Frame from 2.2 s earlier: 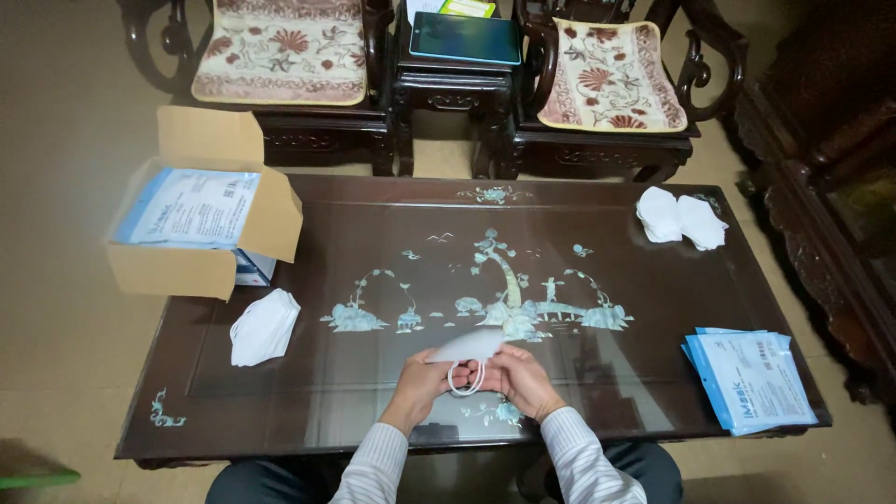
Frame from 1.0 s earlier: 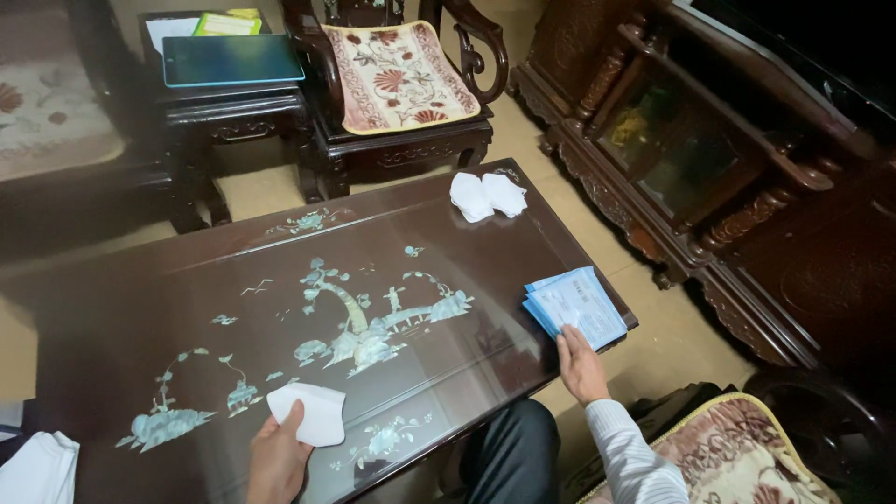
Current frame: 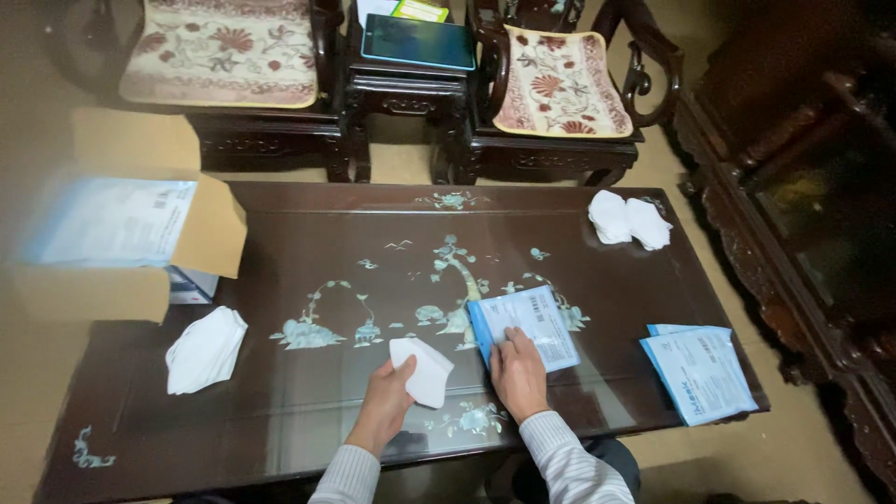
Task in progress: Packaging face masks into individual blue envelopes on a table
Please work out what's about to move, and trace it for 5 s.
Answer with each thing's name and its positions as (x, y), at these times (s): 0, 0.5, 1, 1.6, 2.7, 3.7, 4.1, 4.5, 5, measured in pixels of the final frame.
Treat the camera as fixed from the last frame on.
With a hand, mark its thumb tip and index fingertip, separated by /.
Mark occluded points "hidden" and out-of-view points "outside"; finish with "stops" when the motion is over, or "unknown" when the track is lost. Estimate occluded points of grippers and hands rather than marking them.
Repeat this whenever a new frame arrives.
blue mask envelope: (525, 332) (484, 345) (447, 364) (451, 362) (470, 354) (538, 341) stops
white folded face mask: (421, 371) (438, 377) (419, 380) hidden hidden hidden hidden hidden hidden
white folded face mask: (206, 349) (206, 349) (206, 349) (206, 349) (206, 349) (207, 347) (202, 339) (401, 348) (408, 338)
left hand: (413, 358)/(420, 355) (437, 366)/(441, 371) (404, 346)/(432, 354) (438, 359)/(437, 353) (378, 367)/(377, 361) (203, 370)/(163, 361) (193, 358)/(194, 351) (386, 351)/(382, 352) (399, 352)/(402, 355)
right hand: (494, 349)/(498, 346) (461, 372)/(466, 367) (451, 363)/(462, 329) (449, 367)/(455, 332) (449, 364)/(464, 330) (524, 345)/(541, 321) (532, 345)/(551, 317) (426, 342)/(415, 338) (414, 355)/(407, 359)

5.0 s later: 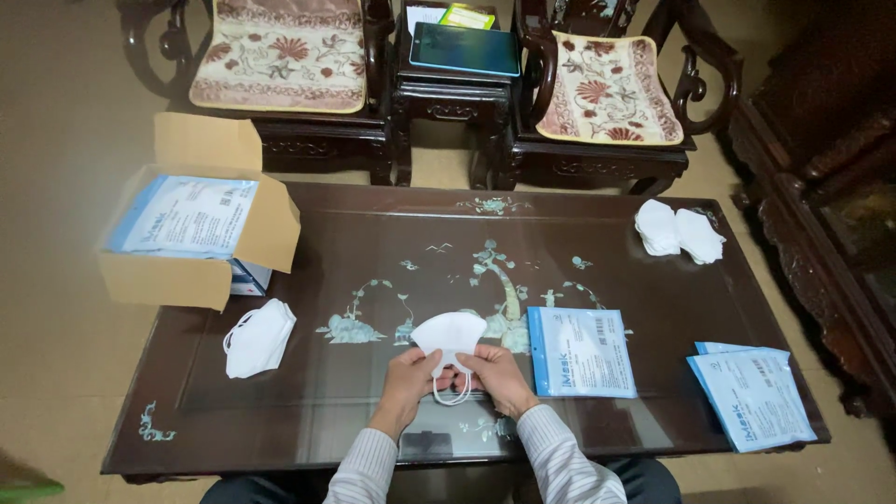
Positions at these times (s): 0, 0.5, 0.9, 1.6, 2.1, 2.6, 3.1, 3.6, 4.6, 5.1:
blue mask envelope: (581, 351) (581, 351) (581, 351) (554, 350) (498, 354) (486, 362) (488, 360) (491, 358) (594, 343) (593, 347)
white folded face mask: (449, 339) (454, 372) (441, 361) (464, 373) (457, 369) (458, 371) hidden hidden hidden hidden
left hand: (442, 352)/(444, 355) (433, 372)/(442, 357) (437, 354)/(443, 349) (456, 365)/(465, 360) (455, 367)/(456, 373) (461, 349)/(468, 351) (472, 358)/(462, 373) (466, 359)/(465, 376) (387, 344)/(389, 341) (260, 357)/(226, 346)
right hand: (456, 356)/(449, 359) (465, 358)/(460, 352) (489, 344)/(492, 334) (522, 369)/(527, 367) (482, 379)/(485, 378) (479, 372)/(488, 337) (483, 373)/(489, 336) (479, 374)/(486, 338) (578, 353)/(584, 327) (579, 348)/(586, 327)

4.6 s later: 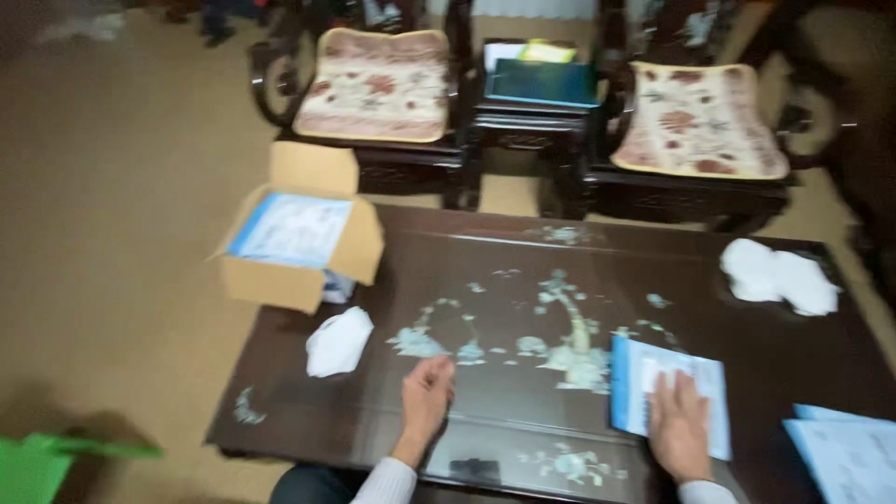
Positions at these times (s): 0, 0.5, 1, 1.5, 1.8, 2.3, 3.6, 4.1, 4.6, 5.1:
blue mask envelope: (671, 393) (669, 398) (669, 398) (669, 398) (669, 398) (669, 398) (669, 397) (653, 394) (559, 395) (549, 394)
white folded face mask: (339, 342) (341, 340) (339, 339) (476, 374) (515, 375) (511, 370) (507, 388) (513, 391) (515, 401) (517, 401)
left hand: (451, 366)/(452, 363) (336, 363)/(309, 349) (333, 361)/(309, 351) (454, 382)/(451, 381) (509, 384)/(512, 381) (506, 379)/(508, 384) (505, 383)/(509, 379) (507, 384)/(514, 381) (517, 397)/(496, 407) (521, 369)/(540, 368)
right hand: (650, 402)/(659, 375) (652, 397)/(661, 375) (649, 396)/(661, 372) (585, 375)/(570, 367) (523, 374)/(517, 384) (521, 382)/(516, 382) (636, 385)/(653, 378) (618, 398)/(623, 396) (533, 412)/(537, 415) (552, 398)/(563, 364)

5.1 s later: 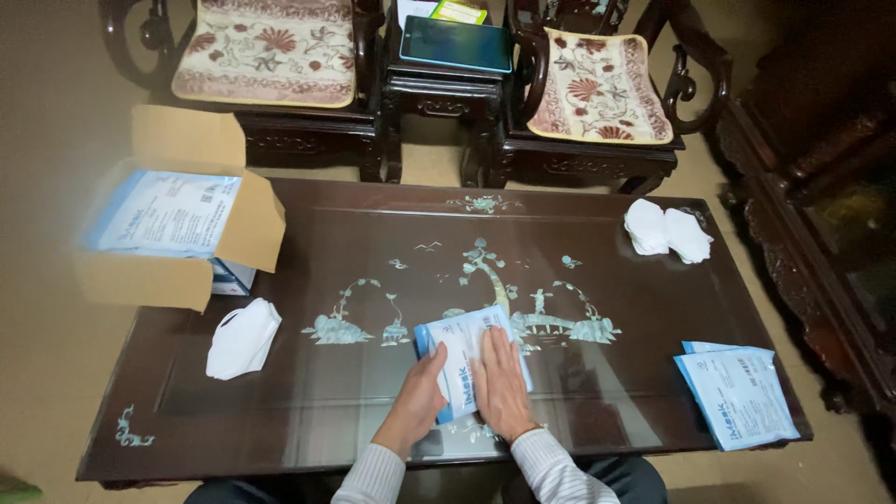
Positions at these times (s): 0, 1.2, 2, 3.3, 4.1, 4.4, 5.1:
blue mask envelope: (473, 363) (478, 357) (514, 358) (585, 354) stops
white folded face mask: (244, 339) (244, 339) (244, 339) (248, 334) (446, 345) (438, 346) (438, 344)
left hand: (444, 342)/(463, 337) (450, 358)/(448, 372) (412, 363)/(409, 357) (239, 360)/(209, 342) (438, 359)/(440, 359) (428, 349)/(436, 355) (437, 360)/(440, 356)
right hand: (477, 364)/(486, 330) (467, 369)/(474, 336) (494, 362)/(510, 333) (572, 355)/(587, 332) (454, 352)/(449, 356) (454, 355)/(450, 358) (450, 357)/(446, 362)

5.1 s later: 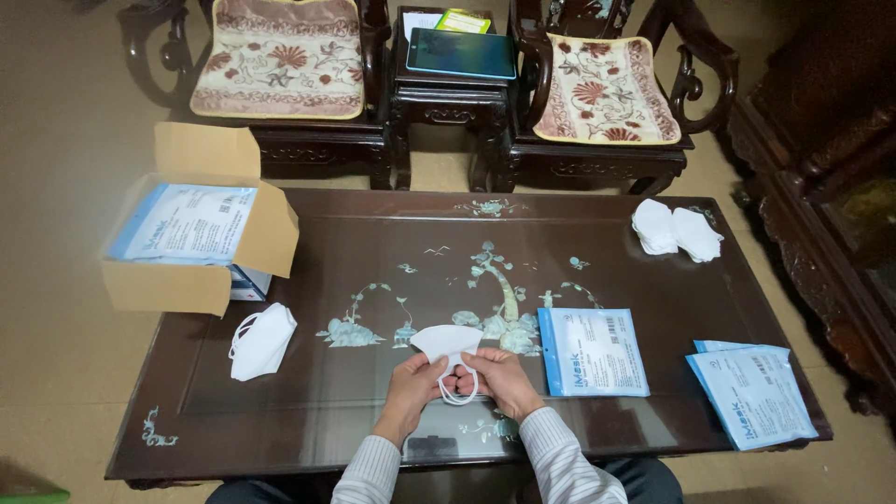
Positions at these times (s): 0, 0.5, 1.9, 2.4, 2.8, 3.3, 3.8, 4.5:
blue mask envelope: (592, 351) (592, 351) (525, 352) (482, 364) (481, 363) (482, 364) (480, 364) (576, 349)
white folded face mask: (448, 344) (453, 378) (470, 377) (443, 367) hidden hidden hidden hidden
left hand: (447, 359)/(450, 356) (440, 389)/(449, 369) (467, 367)/(472, 370) (431, 346)/(447, 353) (475, 354)/(480, 351) (471, 358)/(470, 363) (467, 356)/(472, 354) (418, 358)/(422, 356)
right hand: (460, 356)/(456, 362) (469, 365)/(463, 357) (505, 372)/(509, 371) (484, 357)/(497, 334) (487, 362)/(499, 328) (484, 366)/(493, 331) (480, 370)/(484, 334) (566, 351)/(577, 325)

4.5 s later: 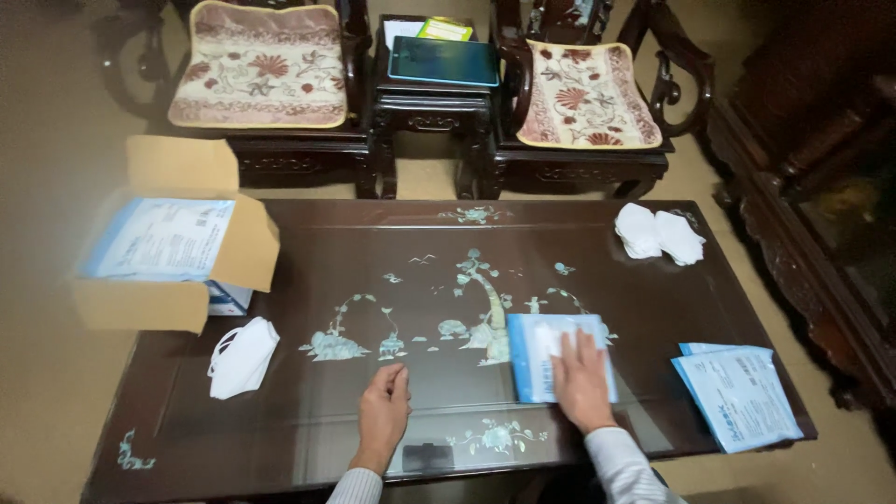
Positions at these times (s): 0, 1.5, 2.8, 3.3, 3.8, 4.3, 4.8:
blue mask envelope: (563, 358) (566, 360) (566, 360) (566, 360) (566, 360) (568, 361) (494, 368)
white folded face mask: (244, 357) (330, 356) (436, 359) (441, 390) (434, 377) (437, 381) (450, 390)
left hand: (403, 374)/(407, 371) (309, 374)/(305, 369) (430, 372)/(435, 372) (428, 395)/(432, 379) (427, 371)/(433, 369) (428, 374)/(434, 369) (444, 380)/(430, 395)
right hand: (553, 361)/(564, 334) (561, 363)/(592, 335) (448, 371)/(447, 376) (452, 377)/(448, 367) (489, 354)/(496, 339) (536, 368)/(543, 364) (474, 389)/(477, 388)

